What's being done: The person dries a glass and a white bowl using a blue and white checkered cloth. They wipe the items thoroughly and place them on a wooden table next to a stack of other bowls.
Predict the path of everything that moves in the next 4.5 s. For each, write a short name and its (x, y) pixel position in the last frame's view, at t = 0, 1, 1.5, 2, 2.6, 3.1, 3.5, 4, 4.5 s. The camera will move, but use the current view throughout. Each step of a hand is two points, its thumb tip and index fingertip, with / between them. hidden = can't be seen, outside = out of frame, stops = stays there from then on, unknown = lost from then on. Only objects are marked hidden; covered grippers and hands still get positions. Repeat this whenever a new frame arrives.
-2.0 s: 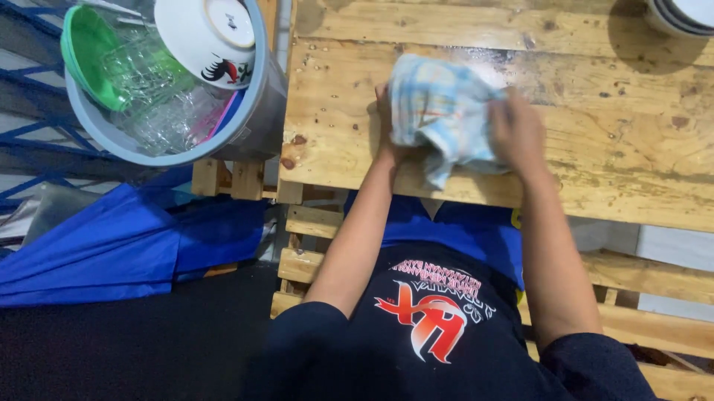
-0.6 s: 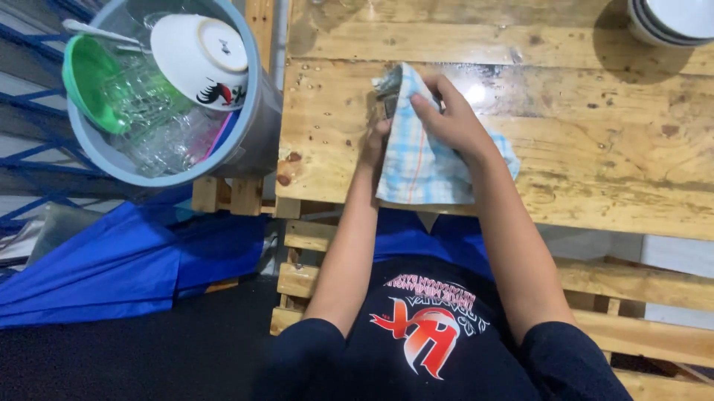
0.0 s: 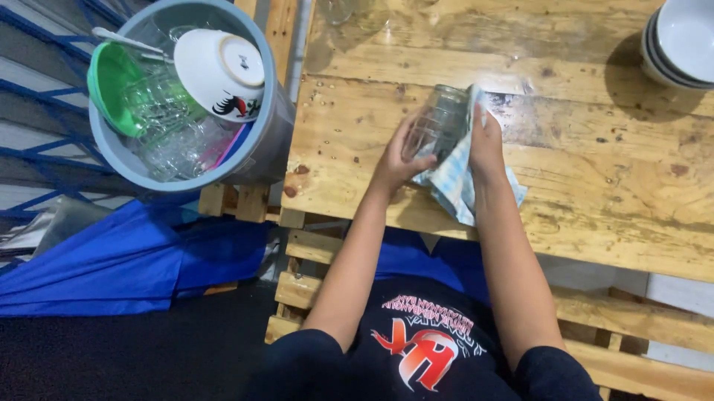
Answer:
blue and white checkered cloth: (463, 167) (482, 177) (488, 161) stops
clear glass mug: (437, 125) (401, 113) (423, 133) (442, 48) (419, 13) (415, 19) (405, 15) (405, 10) (410, 0)
left hand: (433, 159)/(412, 109) (384, 133)/(381, 108) (418, 156)/(413, 117) (397, 123)/(396, 109) (416, 130)/(419, 127) (415, 133)/(418, 130) (416, 133)/(419, 131) (412, 132)/(415, 130) (273, 111)/(261, 104)
right hand: (473, 104)/(458, 106) (473, 122)/(474, 144) (443, 154)/(403, 109) (437, 85)/(451, 32) (394, 15)/(431, 13) (403, 35)/(434, 5) (398, 24)/outside (398, 21)/outside (294, 91)/(296, 51)

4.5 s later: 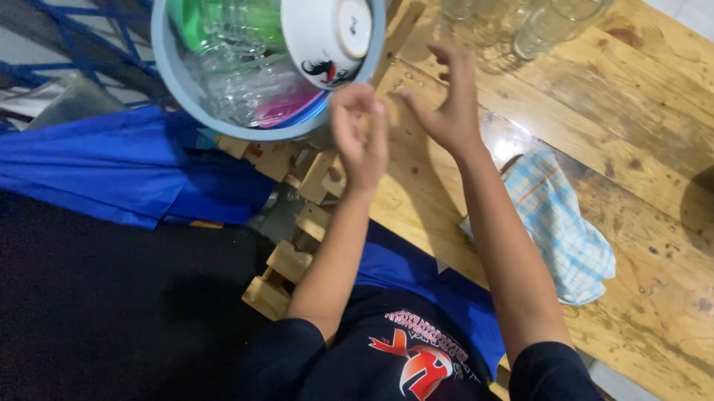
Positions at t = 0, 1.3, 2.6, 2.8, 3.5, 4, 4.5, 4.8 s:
blue and white checkered cloth: (552, 228) (552, 228) (552, 235) (571, 225) (535, 161) (544, 178) (545, 192) (535, 188)
white bowl with rooster print: (328, 33) (342, 19) (486, 129) (488, 133) (504, 173) (532, 172) (527, 170) (536, 168)
left hand: (379, 103)/(370, 90) (326, 16)/outside (425, 121)/(468, 111) (428, 131)/(470, 122) (474, 140)/(510, 134) (502, 183)/(520, 129) (482, 168)/(508, 134) (518, 200)/(514, 127)

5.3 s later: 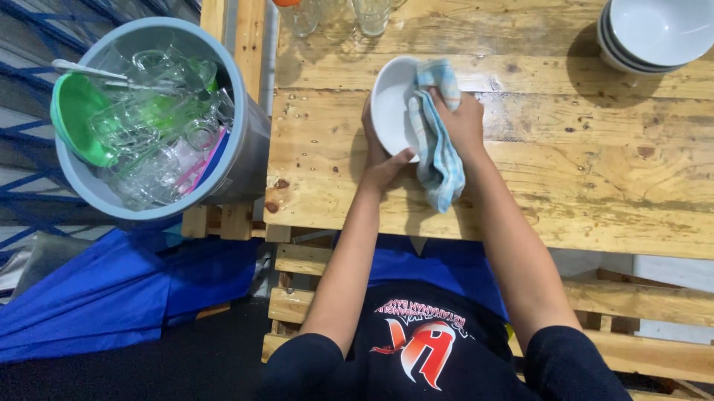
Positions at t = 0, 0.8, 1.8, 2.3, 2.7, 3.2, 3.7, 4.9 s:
blue and white checkered cloth: (437, 134) (432, 133) (438, 139) (487, 82) (541, 76) (442, 120) (457, 135) (481, 166)
white bowl with rooster print: (408, 109) (405, 108) (408, 124) (406, 111) (411, 113) (406, 108) (415, 119) (426, 128)
left hand: (405, 148)/(371, 97) (402, 153)/(367, 86) (377, 136)/(391, 116) (367, 124)/(387, 105) (370, 125)/(391, 107) (379, 126)/(395, 116) (391, 134)/(381, 101) (402, 146)/(402, 108)
right hand: (430, 91)/(439, 115) (431, 96)/(436, 103) (417, 91)/(432, 83) (453, 50)/(454, 41) (408, 80)/(417, 60) (388, 134)/(386, 112) (408, 157)/(399, 142) (411, 159)/(416, 148)

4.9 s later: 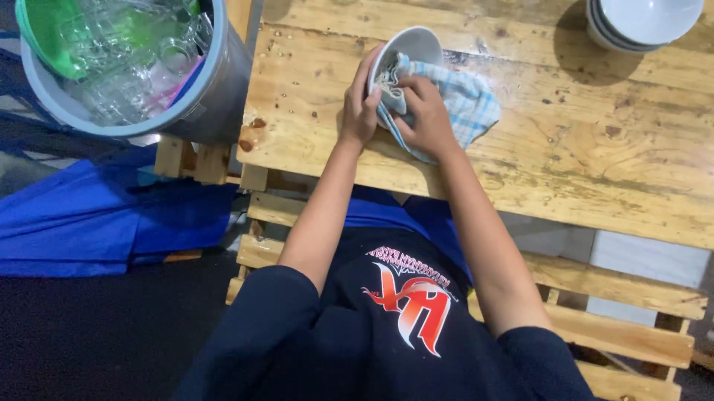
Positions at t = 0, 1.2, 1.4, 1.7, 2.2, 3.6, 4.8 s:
blue and white checkered cloth: (448, 106) (448, 93) (435, 91) (418, 103) (440, 64) (414, 106) (435, 108)
white bowl with rooster print: (406, 76) (404, 70) (403, 68) (395, 67) (392, 71) (375, 61) (393, 79)
left hand: (379, 90)/(384, 52) (375, 75)/(380, 39) (374, 74)/(382, 40) (353, 71)/(368, 51) (349, 67)/(367, 41) (331, 53)/(349, 42) (376, 47)/(380, 36)
right hand: (388, 108)/(394, 98) (434, 79)/(441, 71) (422, 73)/(441, 52) (373, 103)/(367, 72) (440, 61)/(449, 35) (402, 62)/(412, 48) (422, 66)/(444, 59)

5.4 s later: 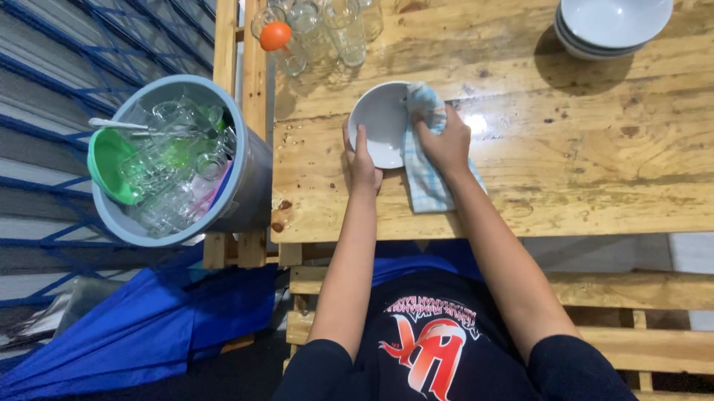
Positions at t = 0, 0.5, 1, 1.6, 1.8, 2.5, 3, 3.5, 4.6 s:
white bowl with rooster print: (387, 125) (390, 126) (390, 120) (383, 132) (377, 119) (391, 121) (393, 115) (392, 111) (390, 118)
left hand: (358, 126)/(352, 114) (362, 126)/(355, 114) (368, 128)/(353, 112) (357, 127)/(336, 107) (353, 120)/(338, 116) (372, 124)/(355, 118) (371, 126)/(366, 120) (368, 127)/(368, 119) (369, 121)/(360, 124)
right hand: (411, 122)/(425, 114) (416, 119)/(431, 112) (413, 116)/(424, 107) (412, 117)/(424, 109) (399, 129)/(417, 108) (408, 127)/(419, 118) (404, 130)/(414, 117) (396, 127)/(411, 117) (404, 132)/(411, 119)

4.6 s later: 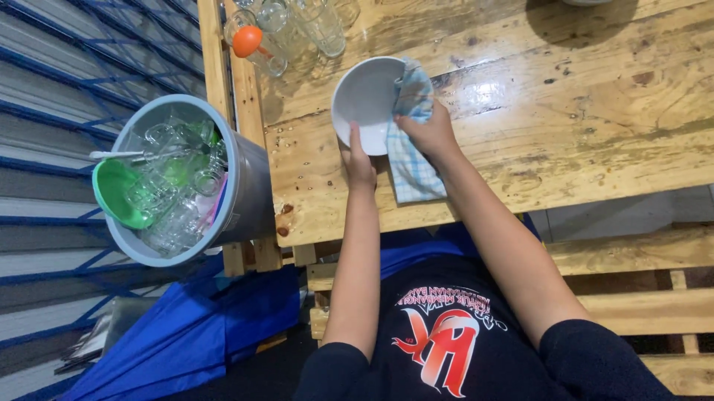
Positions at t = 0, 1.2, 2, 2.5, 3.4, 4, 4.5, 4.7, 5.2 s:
white bowl with rooster print: (374, 106) (377, 115) (364, 118) (367, 114) (376, 110) (375, 110) (370, 108) stops
left hand: (350, 114)/(346, 117) (354, 122)/(347, 108) (336, 122)/(330, 115) (335, 123)/(327, 113) (359, 126)/(348, 118) (356, 126)/(349, 124) (347, 120)/(349, 125) (345, 123)/(347, 126) (343, 127)/(346, 129)
right hand: (391, 118)/(398, 103) (400, 110)/(416, 97) (379, 137)/(393, 112) (386, 124)/(404, 102) (389, 117)/(408, 103) (389, 116)/(408, 99) (384, 116)/(404, 97) (387, 115)/(405, 95) (386, 115)/(409, 89)

